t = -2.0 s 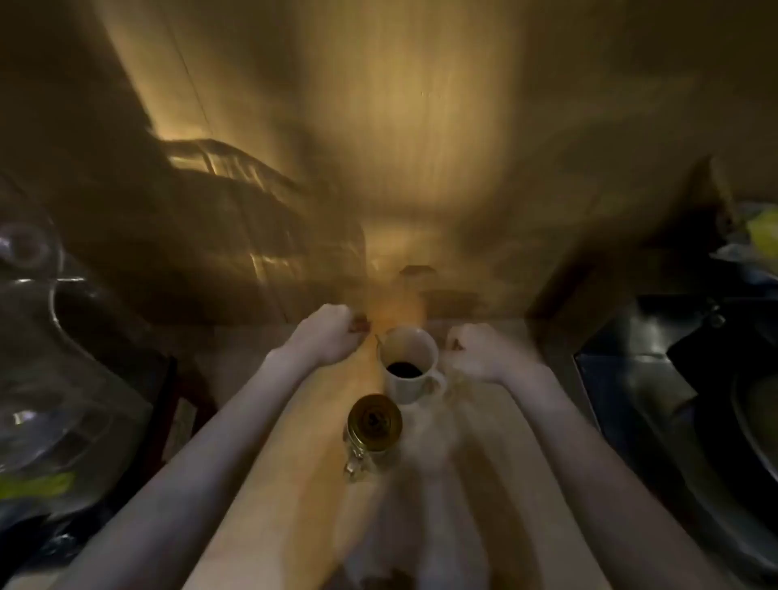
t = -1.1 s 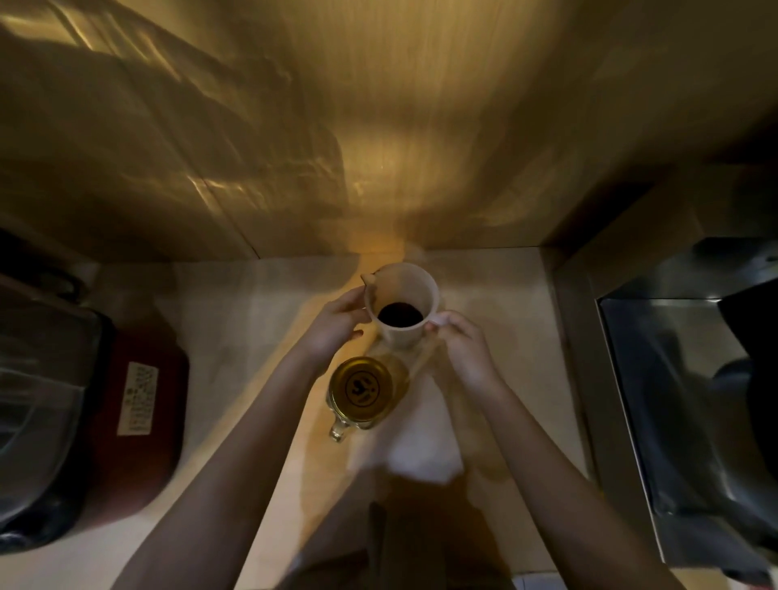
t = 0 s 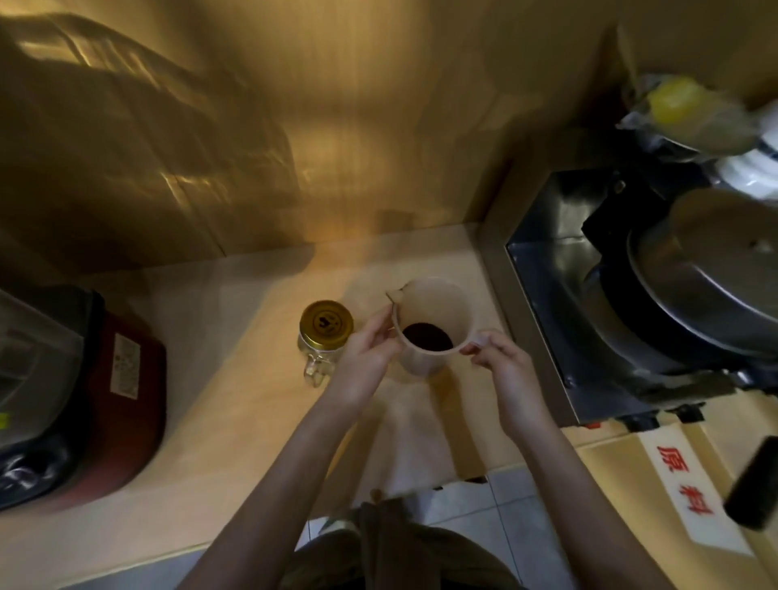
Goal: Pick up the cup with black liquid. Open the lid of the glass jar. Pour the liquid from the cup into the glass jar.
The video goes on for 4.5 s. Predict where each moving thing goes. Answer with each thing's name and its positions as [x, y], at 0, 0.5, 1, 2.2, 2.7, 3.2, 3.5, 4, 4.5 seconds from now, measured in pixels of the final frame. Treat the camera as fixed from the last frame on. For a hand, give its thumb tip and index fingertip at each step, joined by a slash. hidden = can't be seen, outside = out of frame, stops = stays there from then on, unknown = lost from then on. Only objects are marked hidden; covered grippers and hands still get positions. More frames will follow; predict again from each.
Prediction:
translucent plastic measuring cup: [432, 325] [437, 390] [432, 388] [432, 388] [432, 388] [432, 388] [432, 388] [429, 389] [410, 350]
gold metal jar lid: [326, 324] [326, 324] [326, 324] [378, 300] [382, 324] [380, 331] stops
left hand: [408, 339]/[407, 297] [413, 407]/[411, 368] [375, 390]/[381, 371] [336, 359]/[297, 329] [338, 359]/[298, 330] [337, 360]/[300, 333] [337, 360]/[300, 334] [325, 362]/[292, 348] [310, 363]/[322, 378]
right hand: [471, 352]/[467, 355] [476, 424]/[473, 423] [486, 377]/[470, 381] [370, 318]/[381, 280] [383, 349]/[384, 305] [422, 315]/[418, 322] [457, 361]/[451, 357] [457, 384]/[461, 420] [436, 345]/[457, 376]

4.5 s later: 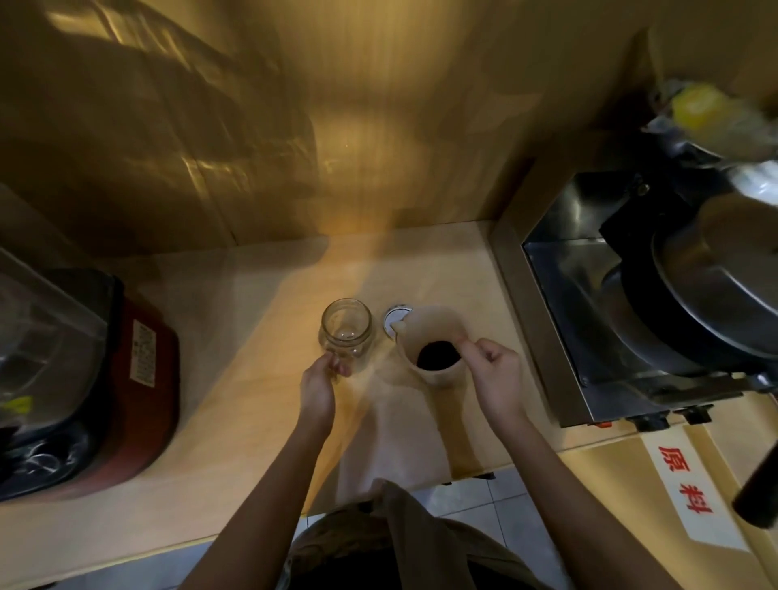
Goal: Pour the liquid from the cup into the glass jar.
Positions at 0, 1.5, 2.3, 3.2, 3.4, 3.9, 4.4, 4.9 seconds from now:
translucent plastic measuring cup: [434, 344] [394, 115] [392, 85] [383, 62] [380, 53] [369, 45] [363, 34] [355, 11]
glass jar with handle: [346, 331] [351, 251] [355, 231] [356, 226] [355, 223] [349, 223] [344, 224] [342, 223]
left hand: [329, 355]/[341, 370] [292, 202]/[302, 256] [292, 170]/[303, 241] [290, 170]/[309, 231] [285, 167]/[296, 230] [277, 169]/[295, 226] stops
right hand: [458, 340]/[481, 371] outside/[460, 49] outside/[441, 14] outside/[422, 7] outside outside/[404, 1] outside/[398, 6] outside

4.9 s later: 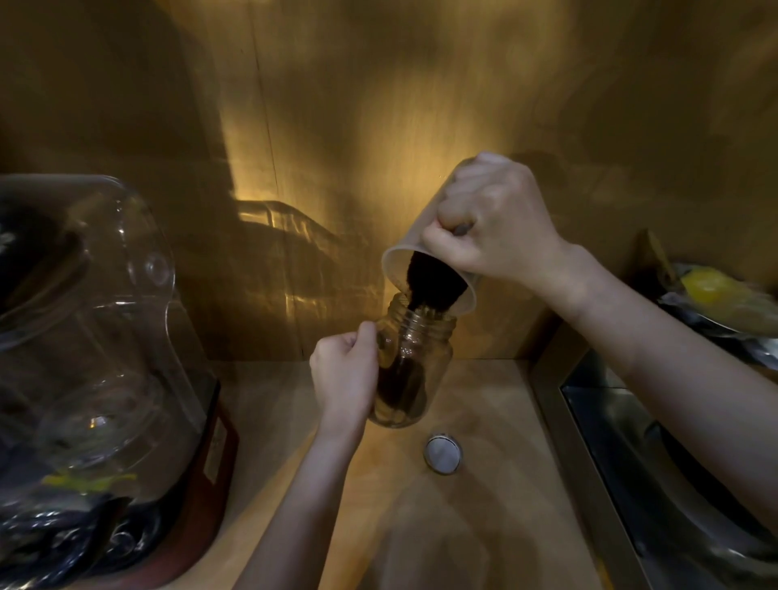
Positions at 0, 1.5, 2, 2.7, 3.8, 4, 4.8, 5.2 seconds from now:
translucent plastic measuring cup: [439, 246] [449, 235] [447, 234] [447, 228] [442, 225] [445, 227] [450, 274] [444, 336]
glass jar with handle: [411, 361] [418, 353] [418, 353] [418, 352] [415, 351] [416, 351] [410, 362] [395, 401]
left hand: [369, 320]/[378, 363] [377, 312]/[386, 346] [375, 314]/[386, 349] [377, 314]/[384, 349] [375, 312]/[381, 345] [377, 313]/[383, 345] [373, 327]/[375, 361] [360, 380]/[367, 400]
right hand: [435, 207]/[461, 240] [443, 207]/[468, 240] [440, 209]/[466, 242] [439, 212]/[463, 243] [429, 214]/[457, 243] [433, 214]/[461, 244] [454, 225]/[479, 256] [463, 308]/[462, 320]

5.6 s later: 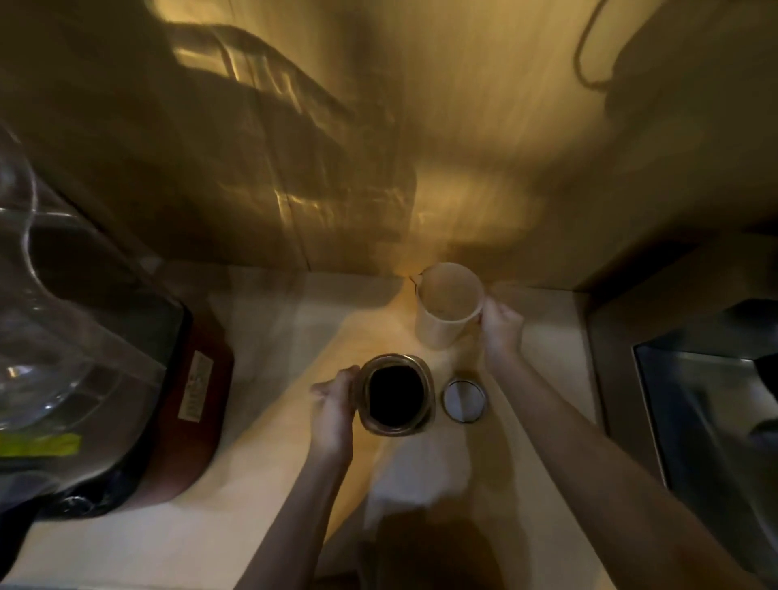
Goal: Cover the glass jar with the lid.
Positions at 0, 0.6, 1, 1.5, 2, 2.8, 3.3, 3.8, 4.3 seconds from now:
glass jar with handle: [395, 394] [409, 419] [407, 424] [409, 421] [396, 426] stops
gold metal jar lid: [463, 399] [463, 399] [458, 404] [460, 415] [403, 424] [397, 423] [401, 424] [397, 425] [403, 425]
left hand: [360, 367]/[367, 387] [374, 394]/[381, 417] [370, 397]/[378, 428] [369, 396]/[373, 437] [368, 401]/[375, 434] [386, 448]/[374, 390] [410, 459]/[386, 385] [410, 458]/[384, 386] [412, 462]/[391, 387]
right hand: [481, 301]/[482, 318] [473, 379]/[478, 365] [446, 427]/[461, 376] [451, 453]/[441, 367] [397, 460]/[386, 388] [389, 451]/[383, 383] [398, 457]/[383, 385] [370, 434]/[418, 402] [400, 451]/[406, 384]

